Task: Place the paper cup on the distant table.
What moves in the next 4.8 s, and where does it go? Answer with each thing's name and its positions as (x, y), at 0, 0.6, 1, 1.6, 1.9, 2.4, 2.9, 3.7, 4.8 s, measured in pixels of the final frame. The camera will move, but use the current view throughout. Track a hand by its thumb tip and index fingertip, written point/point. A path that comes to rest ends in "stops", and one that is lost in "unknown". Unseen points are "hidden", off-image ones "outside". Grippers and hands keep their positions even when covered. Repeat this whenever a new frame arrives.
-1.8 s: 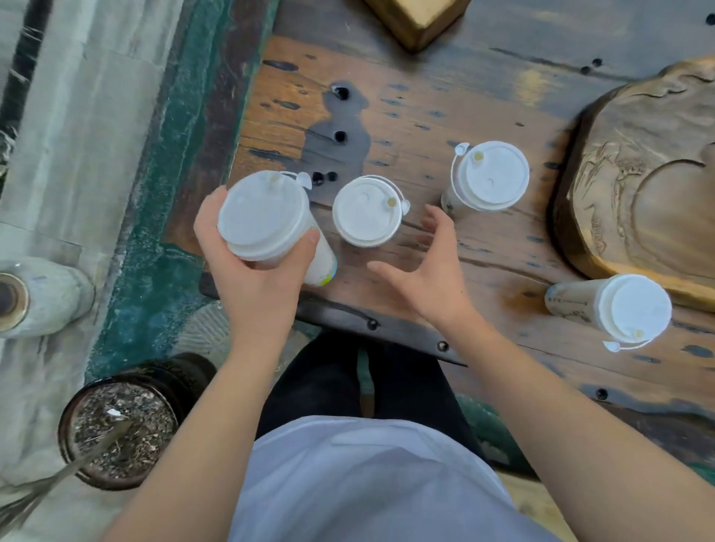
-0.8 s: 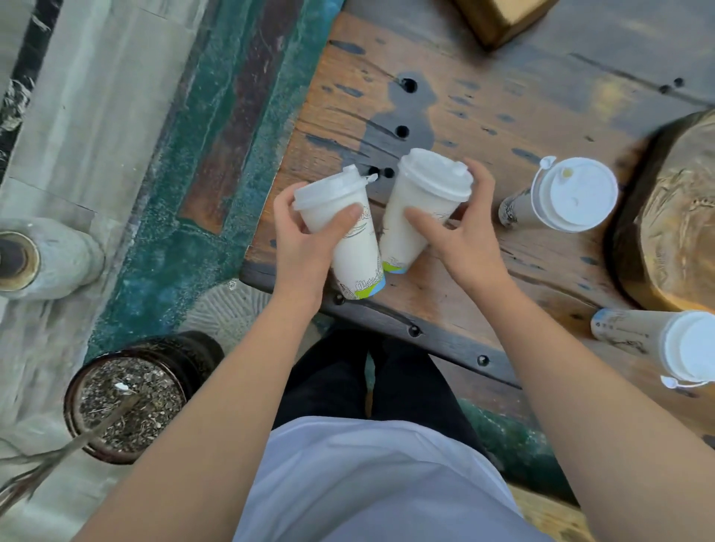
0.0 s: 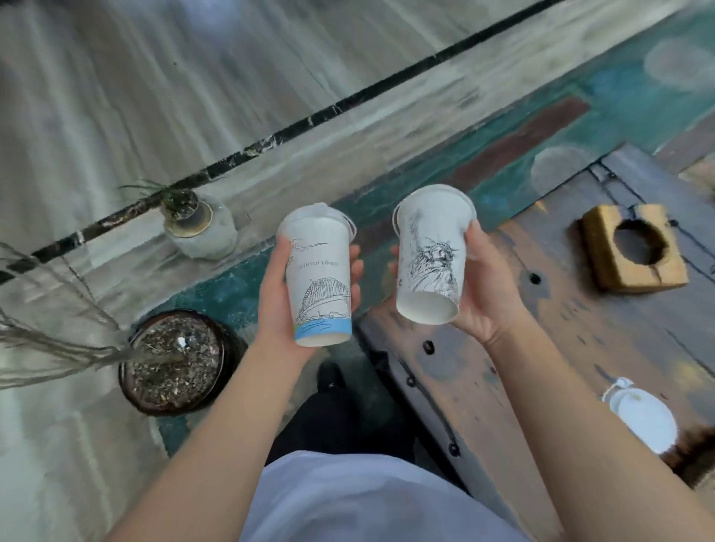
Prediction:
white lidded paper cup: (320, 276) (61, 170) outside outside outside outside outside outside outside
white lidded paper cup: (432, 255) (57, 59) outside outside outside outside outside outside outside
left hand: (299, 233)/(351, 239) outside/(33, 105) outside outside outside outside outside outside outside
right hand: (452, 219)/(404, 229) (81, 38)/(71, 72) outside outside outside outside outside outside outside

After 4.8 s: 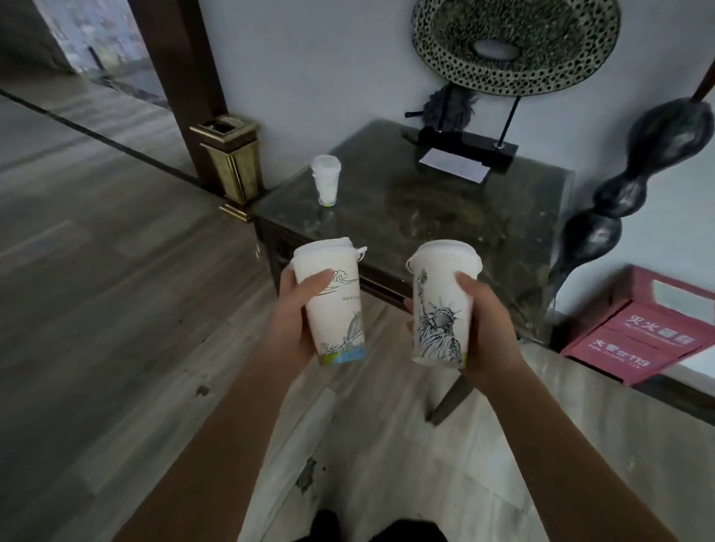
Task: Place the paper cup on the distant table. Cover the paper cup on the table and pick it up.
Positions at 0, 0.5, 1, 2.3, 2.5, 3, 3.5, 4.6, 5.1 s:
white lidded paper cup: (333, 301) (345, 232) (360, 209) (361, 210) (361, 210) (361, 210) hidden hidden hidden
white lidded paper cup: (442, 303) (405, 219) (405, 194) (394, 200) (394, 200) (394, 200) hidden hidden hidden
left hand: (336, 279)/(325, 262) (356, 210)/(354, 204) (369, 206)/(354, 181) (361, 215)/(350, 197) (369, 222)/(368, 219) (532, 306)/(532, 306) unknown
right hand: (452, 280)/(428, 280) (396, 217)/(401, 215) (385, 203)/(414, 194) (379, 215)/(407, 208) (396, 227)/(416, 226) (552, 343)/(562, 339) unknown

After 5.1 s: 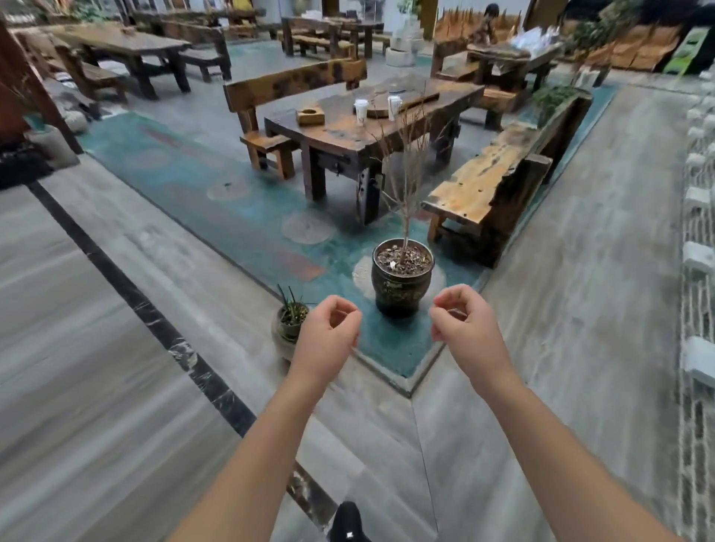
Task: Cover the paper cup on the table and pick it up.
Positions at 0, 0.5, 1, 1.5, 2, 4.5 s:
left hand: (356, 316)/(358, 321) (351, 178)/(352, 179) (345, 111)/(344, 111) (325, 77)/(324, 81) (333, 88)/(332, 91) (365, 114)/(358, 115)
right hand: (436, 315)/(436, 308) (385, 177)/(384, 170) (357, 92)/(357, 86) (344, 76)/(343, 73) (358, 86)/(357, 82) (357, 108)/(356, 109)

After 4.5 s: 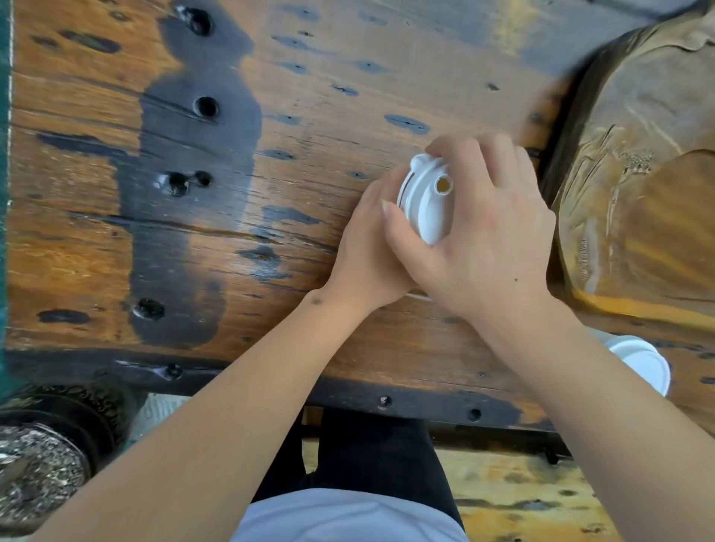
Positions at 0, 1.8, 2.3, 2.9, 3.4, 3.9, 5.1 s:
white lidded paper cup: (429, 201) (449, 210) stops
white lidded paper cup: (637, 362) (637, 362) (584, 367) (490, 322) (505, 330) (512, 320) (542, 316)
left hand: (442, 231)/(433, 185) (509, 373)/(507, 311) (570, 370)/(591, 334) (492, 333)/(470, 284) (485, 330)/(477, 283) (501, 356)/(488, 296) (438, 288)/(352, 220)
right hand: (389, 199)/(434, 166) (615, 305)/(612, 251) (602, 379)/(613, 324) (480, 342)/(496, 302) (506, 339)/(513, 304) (541, 292)/(516, 262) (544, 306)/(536, 270)

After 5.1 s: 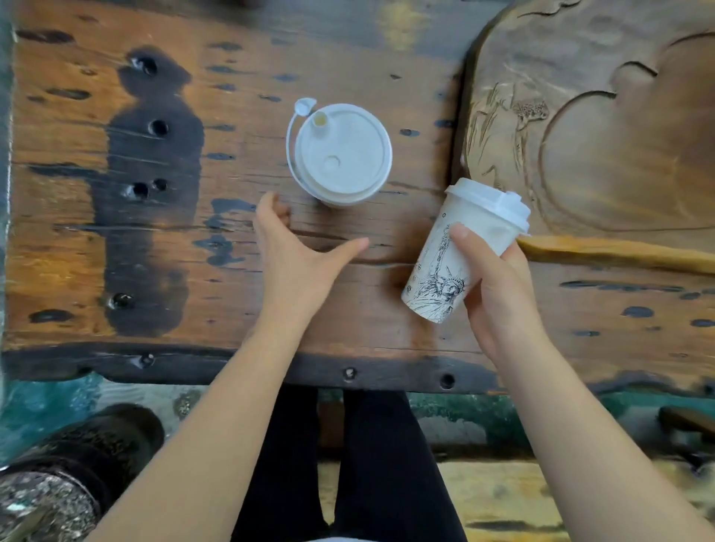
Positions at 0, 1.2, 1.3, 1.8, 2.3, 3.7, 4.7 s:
white lidded paper cup: (341, 154) (314, 83) (333, 35) hidden hidden hidden hidden
white lidded paper cup: (464, 250) outside hidden hidden hidden hidden hidden

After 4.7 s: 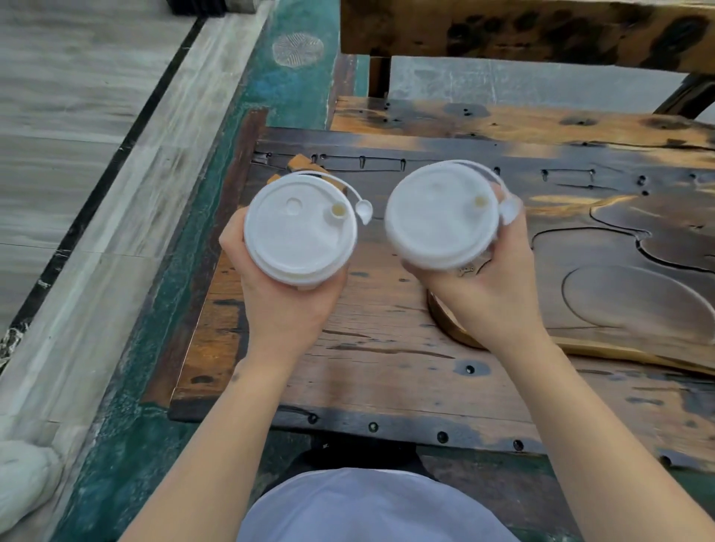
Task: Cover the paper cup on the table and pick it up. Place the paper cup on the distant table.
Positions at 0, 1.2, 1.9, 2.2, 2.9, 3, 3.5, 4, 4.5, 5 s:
white lidded paper cup: (302, 230) outside outside hidden hidden hidden hidden hidden hidden hidden
white lidded paper cup: (445, 218) outside outside outside hidden hidden hidden hidden hidden hidden
right hand: (407, 252)/(450, 192) outside outside outside unknown

